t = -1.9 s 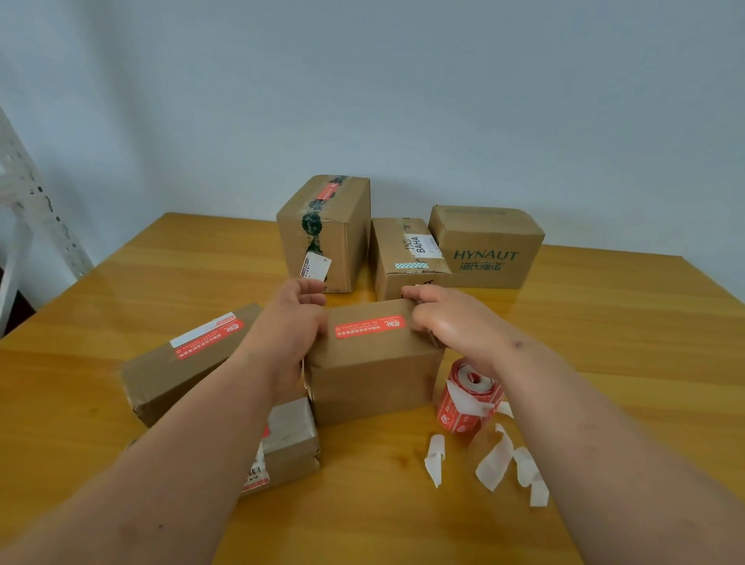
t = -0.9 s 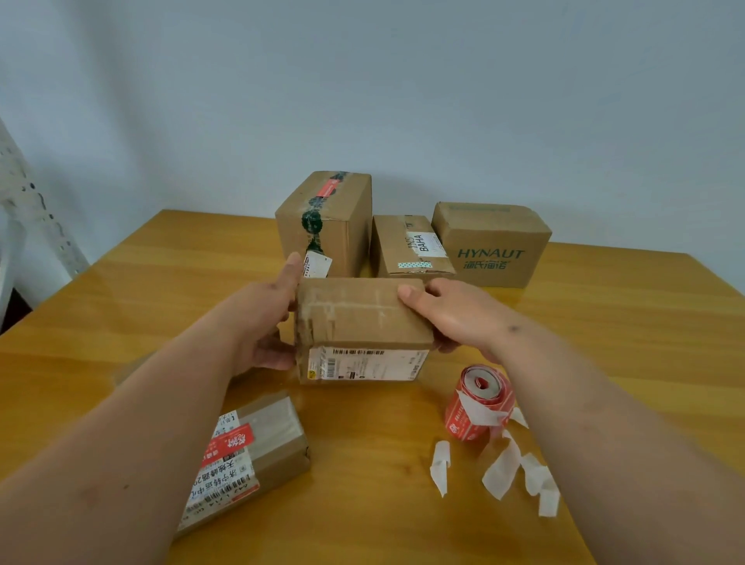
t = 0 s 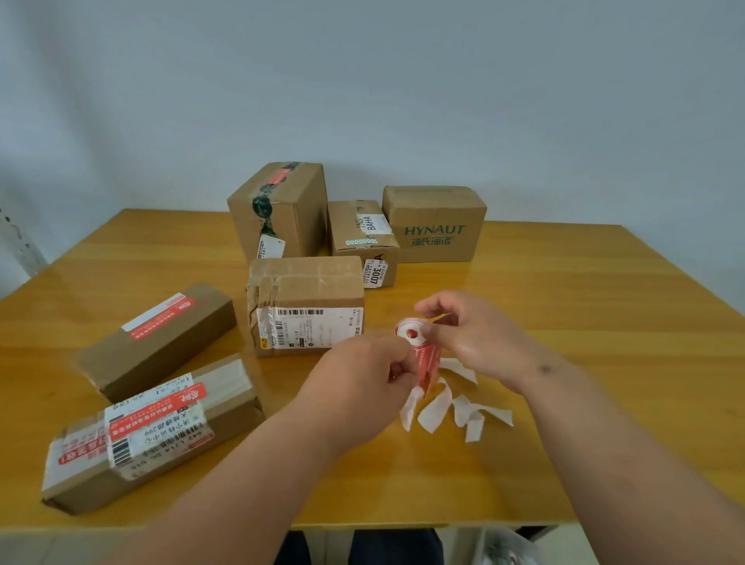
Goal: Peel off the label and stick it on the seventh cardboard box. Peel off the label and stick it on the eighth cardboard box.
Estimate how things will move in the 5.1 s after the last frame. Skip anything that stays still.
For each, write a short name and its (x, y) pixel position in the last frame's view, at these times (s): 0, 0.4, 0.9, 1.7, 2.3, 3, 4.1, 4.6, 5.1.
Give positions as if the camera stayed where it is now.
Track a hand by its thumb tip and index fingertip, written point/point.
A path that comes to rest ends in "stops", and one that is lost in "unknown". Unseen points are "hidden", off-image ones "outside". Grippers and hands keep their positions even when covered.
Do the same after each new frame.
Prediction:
roll of red labels: (419, 352) (415, 354) (408, 350) (404, 354) (401, 362) (406, 350) stops
red label sticker: hidden hidden hidden (384, 377) (384, 384) (387, 364) (384, 355) (389, 346) (381, 340)
white backing paper strip: (411, 404) (372, 413) stops
left hand: (412, 370)/(414, 377) (417, 357)/(412, 352) (411, 357)/(411, 364) (391, 348)/(399, 357) (393, 348)/(399, 365) (402, 334)/(396, 352) (392, 337)/(390, 348) (392, 349)/(391, 357) (388, 334)/(384, 345)
right hand: (417, 321)/(411, 307) (443, 358)/(434, 341) (418, 362)/(416, 356) (397, 356)/(398, 348) (396, 359)/(401, 359) (393, 348)/(401, 342) (383, 367)/(392, 352) stops

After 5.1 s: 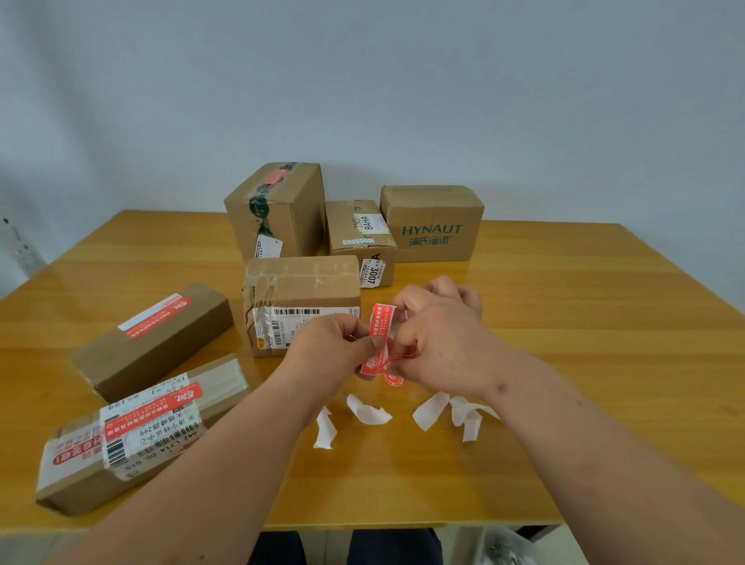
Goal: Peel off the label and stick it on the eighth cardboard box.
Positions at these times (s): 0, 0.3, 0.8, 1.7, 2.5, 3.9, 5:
red label sticker: (377, 339) (369, 331) (361, 327) (325, 335) (249, 309) (214, 263) (233, 231)
white backing paper strip: hidden hidden hidden hidden (393, 337) (363, 384) (363, 384)
left hand: (384, 333)/(380, 344) (373, 325)/(376, 335) (371, 327)/(375, 331) (373, 331)/(368, 347) (269, 308)/(276, 322) (277, 290)/(281, 288) (282, 259)/(293, 261)
right hand: (377, 365)/(385, 356) (385, 367)/(392, 361) (370, 331)/(383, 330) (363, 319)/(371, 337) (395, 332)/(408, 351) (317, 273)/(314, 259) (322, 256)/(309, 254)

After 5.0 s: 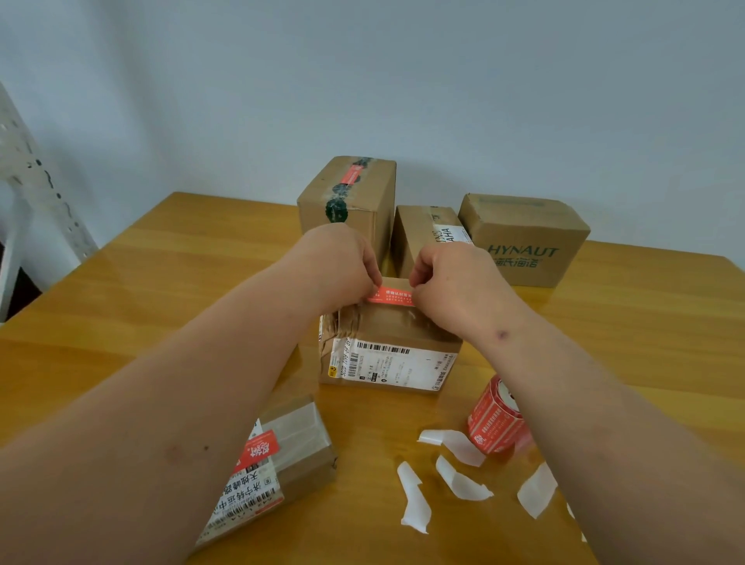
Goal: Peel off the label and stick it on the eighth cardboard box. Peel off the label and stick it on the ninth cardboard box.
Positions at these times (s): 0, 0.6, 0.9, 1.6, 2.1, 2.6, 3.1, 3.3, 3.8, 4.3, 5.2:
taped cardboard box with white shipping label: (390, 338) (390, 338) (390, 338) (390, 338) (390, 338) (390, 338) (373, 338) (355, 322) (344, 298) (337, 310) (337, 310)
roll of red labels: (497, 417) (497, 417) (497, 417) (497, 417) (497, 417) (497, 417) (497, 417) (497, 417) (497, 417) (502, 410) (497, 394)
red label sticker: (392, 296) (391, 302) (391, 304) (392, 304) (389, 306) (391, 309) (333, 267) stops
left hand: (370, 283)/(380, 285) (374, 284)/(370, 287) (368, 284)/(364, 287) (367, 281)/(374, 267) (372, 291)/(374, 264) (375, 294)/(372, 271) (375, 328)/(342, 272) (363, 326)/(319, 271) (365, 265)/(318, 240) (516, 397)/(506, 372) (518, 442)/(528, 455)
right hand: (420, 285)/(405, 281) (420, 289)/(405, 283) (418, 287)/(404, 283) (419, 280)/(410, 275) (398, 300)/(409, 275) (409, 302)/(412, 279) (377, 323)/(410, 263) (380, 295)/(383, 256) (442, 296)/(444, 282) (549, 388)/(528, 371) (521, 449)/(527, 440)

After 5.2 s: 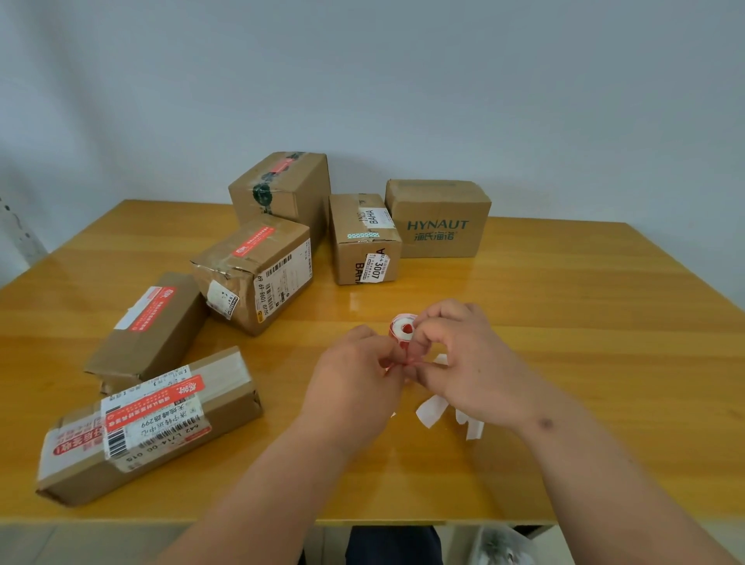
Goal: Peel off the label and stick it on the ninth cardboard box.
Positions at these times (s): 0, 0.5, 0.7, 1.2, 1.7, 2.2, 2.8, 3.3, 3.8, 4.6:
roll of red labels: (405, 339) (399, 349) (399, 350) (397, 356) (405, 351) (403, 347) (403, 347) (401, 348) (401, 348) (400, 342)
red label sticker: hidden (384, 370) (386, 380) (379, 378) (383, 376) (377, 365) (378, 357) (377, 350) (377, 346) (366, 332)
left hand: (405, 364)/(409, 370) (394, 345)/(395, 355) (394, 344)/(391, 364) (384, 345)/(390, 363) (385, 340)/(389, 359) (408, 342)/(397, 352) (389, 324)/(390, 341) (385, 334)/(387, 347) (384, 322)/(387, 338) (366, 311)/(373, 323)
right hand: (404, 367)/(407, 358) (394, 349)/(401, 351) (393, 347)/(394, 351) (394, 356)/(394, 361) (390, 358)/(390, 348) (385, 345)/(386, 336) (377, 358)/(396, 351) (379, 353)/(387, 349) (372, 364)/(380, 350) (383, 372)/(392, 365)

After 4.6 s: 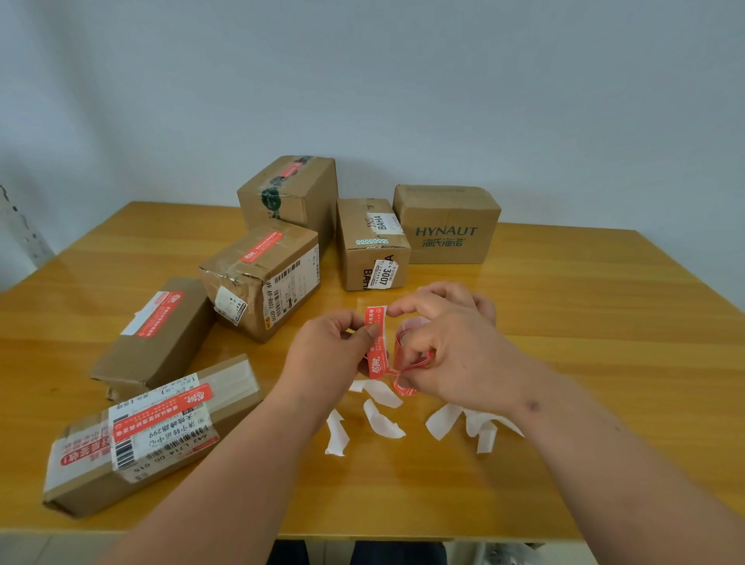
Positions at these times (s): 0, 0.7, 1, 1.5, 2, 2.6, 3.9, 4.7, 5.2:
roll of red labels: (411, 353) (413, 369) stops
red label sticker: (376, 341) (378, 350) (378, 366) (367, 350) (376, 321) (369, 330) (354, 302) (354, 309) (398, 236)
white backing paper strip: hidden hidden hidden hidden hidden (383, 343) (367, 362) stops
left hand: (376, 321)/(383, 333) (384, 331)/(388, 345) (386, 343)/(390, 356) (373, 329)/(370, 327) (364, 328)/(379, 328) (363, 321)/(367, 345) (342, 298)/(351, 318) (341, 314)/(350, 330) (351, 249)/(350, 224)
right hand: (394, 384)/(403, 376) (392, 309)/(391, 316) (398, 320)/(401, 340) (395, 309)/(398, 332) (382, 303)/(383, 327) (373, 316)/(381, 337) (340, 323)/(349, 306) (374, 292)/(370, 295) (412, 240)/(405, 229)

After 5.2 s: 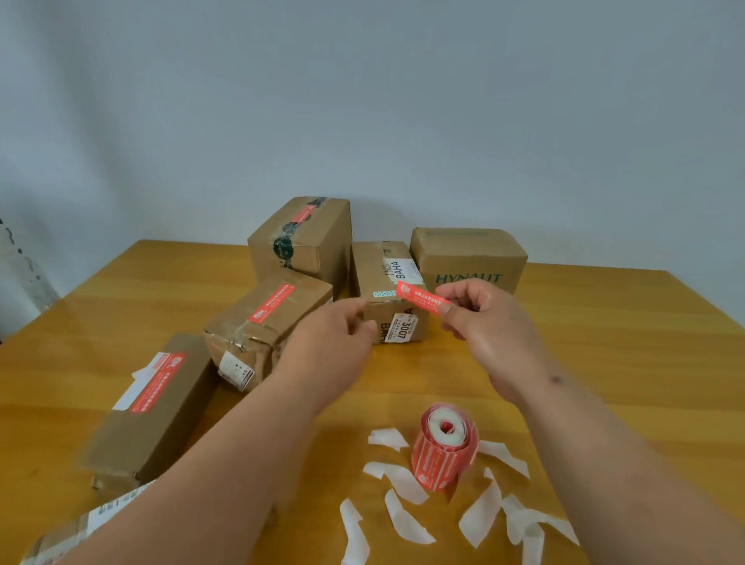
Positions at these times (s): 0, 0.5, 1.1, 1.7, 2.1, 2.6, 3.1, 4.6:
red label sticker: (424, 298) (424, 274) (448, 294) (416, 319) (414, 333) (414, 337) (422, 338) (425, 339)
INS BAHA cardboard box: (388, 289) (392, 291) (406, 340) (417, 366) stops
left hand: (372, 313)/(370, 282) (401, 324)/(381, 288) (369, 334)/(386, 287) (393, 306)/(390, 290) (402, 318)/(407, 321) (406, 320)/(405, 322) (383, 325)/(398, 317) (393, 318)/(385, 311)
right hand: (439, 302)/(431, 291) (432, 301)/(433, 273) (431, 320)/(458, 287) (436, 300)/(431, 308) (429, 311)/(427, 322) (430, 320)/(431, 325) (452, 324)/(446, 308) (456, 318)/(444, 311)

